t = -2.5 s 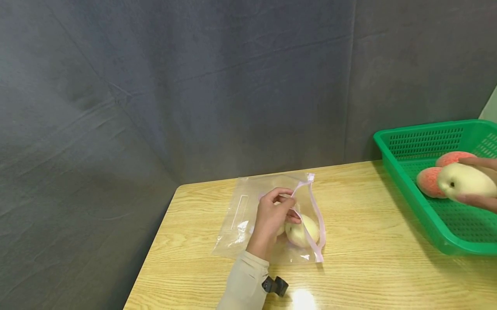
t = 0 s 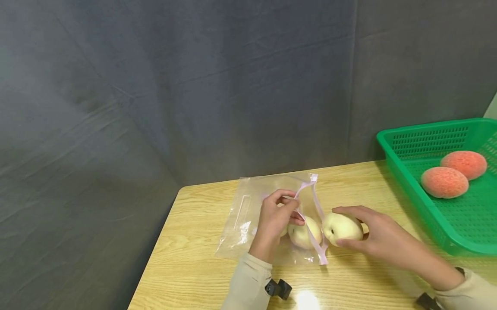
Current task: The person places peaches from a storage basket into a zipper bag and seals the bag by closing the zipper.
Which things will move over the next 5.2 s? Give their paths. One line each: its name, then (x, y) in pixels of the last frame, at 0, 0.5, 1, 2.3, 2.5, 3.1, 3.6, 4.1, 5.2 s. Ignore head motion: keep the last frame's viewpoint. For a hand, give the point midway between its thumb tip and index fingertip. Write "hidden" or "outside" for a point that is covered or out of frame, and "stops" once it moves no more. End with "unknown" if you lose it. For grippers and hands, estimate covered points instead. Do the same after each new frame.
pale yellow peach: (342, 229) (336, 225) (333, 225) (314, 227) (314, 228) (311, 221) (312, 227) (306, 227) (302, 233)
right hand: (340, 227) (334, 223) (331, 222) (314, 224) (315, 224) (313, 218) (317, 225) (313, 224) (326, 206)

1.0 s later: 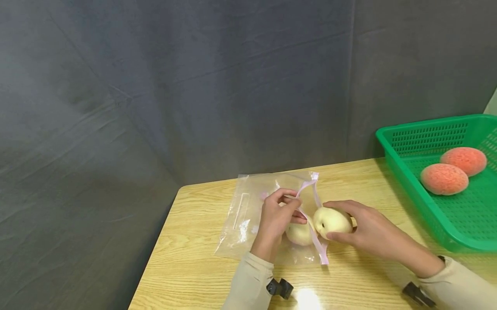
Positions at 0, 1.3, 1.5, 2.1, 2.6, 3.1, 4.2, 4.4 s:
pale yellow peach: (332, 223) (313, 225) (313, 226) (311, 220) (311, 226) (306, 225) (302, 231) (302, 231)
right hand: (330, 220) (314, 223) (314, 223) (312, 217) (317, 224) (312, 223) (326, 205) unknown

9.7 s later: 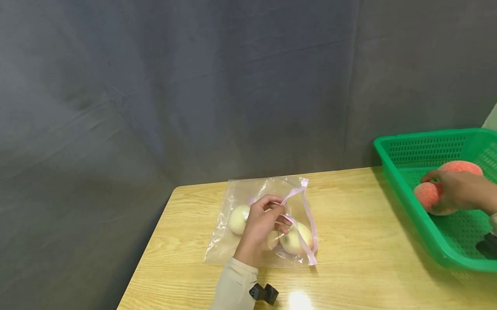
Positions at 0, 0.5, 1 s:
red-orange peach: (430, 196) (435, 182) (440, 166)

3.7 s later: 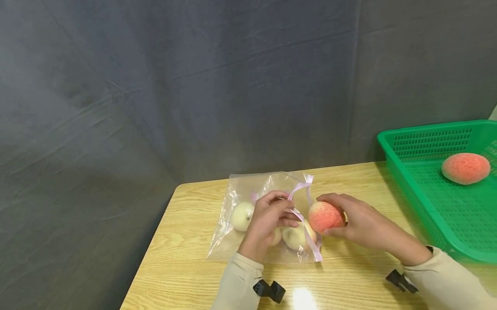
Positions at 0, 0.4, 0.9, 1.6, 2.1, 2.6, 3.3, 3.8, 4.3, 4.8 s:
red-orange peach: (325, 217) (319, 221) (316, 216) (315, 215) (311, 211) (309, 208) (307, 209) (305, 215) stops
right hand: (326, 217) (317, 220) (318, 215) (315, 213) (311, 211) (310, 208) (306, 211) (306, 215) (307, 214) (311, 215)

